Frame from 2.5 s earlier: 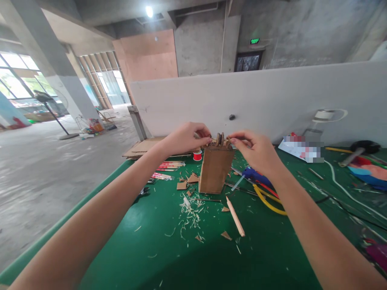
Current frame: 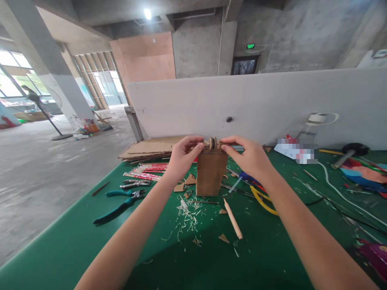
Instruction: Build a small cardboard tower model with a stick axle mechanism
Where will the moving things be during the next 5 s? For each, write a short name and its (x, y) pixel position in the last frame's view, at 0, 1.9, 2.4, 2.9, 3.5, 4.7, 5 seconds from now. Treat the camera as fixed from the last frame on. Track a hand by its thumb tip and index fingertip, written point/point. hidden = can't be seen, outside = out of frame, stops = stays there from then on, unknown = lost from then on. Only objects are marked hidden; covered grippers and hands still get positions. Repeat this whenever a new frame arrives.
cardboard tower model: (211, 170) (213, 170) (206, 163) (203, 164) (200, 165) stops
blue hot glue gun: (247, 177) (247, 177) (247, 177) hidden hidden (253, 166) (253, 173)
left hand: (204, 145)/(204, 140) (211, 159)/(197, 130) (195, 152)/(190, 132) unknown

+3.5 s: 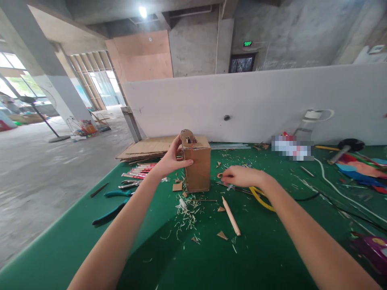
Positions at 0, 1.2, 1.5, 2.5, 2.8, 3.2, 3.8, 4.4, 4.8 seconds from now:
cardboard tower model: (197, 164) (196, 165) (196, 164) (207, 157) (211, 158) stops
red and yellow scissors: (259, 196) (259, 196) (257, 190) (270, 182) (276, 178) (271, 172) (261, 174) stops
blue hot glue gun: hidden (249, 164) (252, 172) stops
slim metal utility knife: (241, 191) (241, 191) (241, 191) (241, 191) (241, 191) (253, 206) (293, 234) (249, 208) (246, 214)
left hand: (193, 161)/(188, 133) (188, 158)/(191, 147) (187, 158)/(191, 147) (195, 146)/(197, 143) (216, 175)/(220, 172) (243, 197)/(248, 199) (269, 231)/(274, 227) (229, 222)/(244, 206) (222, 221)/(233, 216)
right hand: (223, 180)/(227, 187) (255, 168)/(254, 165) (248, 168)/(253, 165) unknown

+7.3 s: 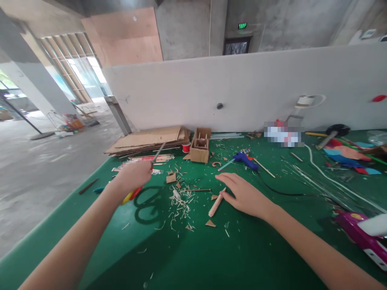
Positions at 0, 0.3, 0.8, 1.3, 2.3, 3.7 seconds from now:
red and yellow scissors: (138, 181) (162, 170) (141, 183) (149, 183) stops
left hand: (149, 171)/(150, 174) (157, 175)/(159, 173) (179, 166)/(177, 164) (196, 145)/(190, 140) (184, 166)/(190, 156) (183, 172)/(181, 169)
right hand: (223, 191)/(214, 178) (222, 179)/(220, 165) (207, 160)/(206, 147) (208, 161)/(201, 159) (210, 170)/(211, 160) (222, 162)/(218, 160)

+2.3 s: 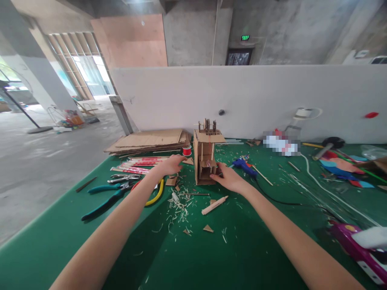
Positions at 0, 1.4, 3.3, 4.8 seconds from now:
cardboard tower model: (207, 156) (204, 157) (200, 161) (202, 160)
left hand: (184, 169)/(190, 160) (184, 176)/(182, 172) (199, 155)/(198, 135) (197, 158)/(199, 140)
right hand: (210, 175)/(211, 165) (222, 168)/(218, 165) (212, 154)/(215, 152) (219, 149)/(221, 146)

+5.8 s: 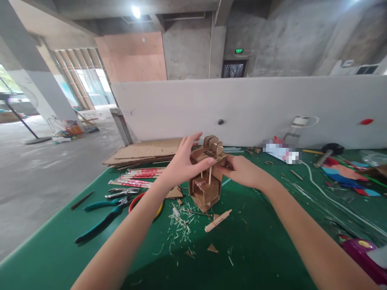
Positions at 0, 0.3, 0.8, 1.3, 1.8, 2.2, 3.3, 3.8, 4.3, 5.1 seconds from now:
left hand: (213, 161)/(204, 134) (216, 164)/(207, 137) (217, 161)/(202, 137) (215, 160)/(210, 150) (212, 161)/(211, 157) (212, 162)/(214, 160) (201, 165)/(212, 159) (203, 163)/(214, 159) (209, 165)/(217, 159) (214, 171)/(218, 159)
right hand: (217, 167)/(216, 168) (226, 161)/(222, 147) (222, 167)/(217, 146) (220, 165)/(215, 143) (221, 166)/(216, 145) (223, 165)/(217, 145) (226, 166)/(218, 147) (250, 145)/(246, 144) (287, 182)/(286, 183) (275, 172)/(277, 176)

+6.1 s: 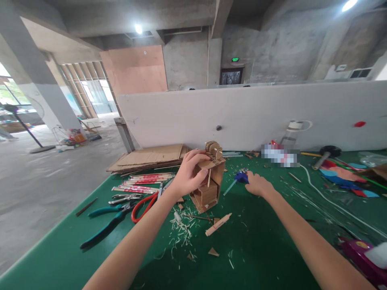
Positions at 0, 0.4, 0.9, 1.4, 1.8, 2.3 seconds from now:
cardboard tower model: (207, 178) (207, 178) (209, 178) (208, 177) (214, 175) (219, 170)
blue hot glue gun: (242, 178) (251, 165) (255, 153) (252, 159) stops
left hand: (207, 169)/(211, 160) (205, 170)/(208, 146) (213, 165)/(223, 145) (210, 162)/(218, 142) (217, 164)/(206, 135) (215, 173)/(214, 160)
right hand: (247, 185)/(247, 175) (250, 170)/(250, 169) (252, 162)/(250, 159) (250, 165)/(250, 165) stops

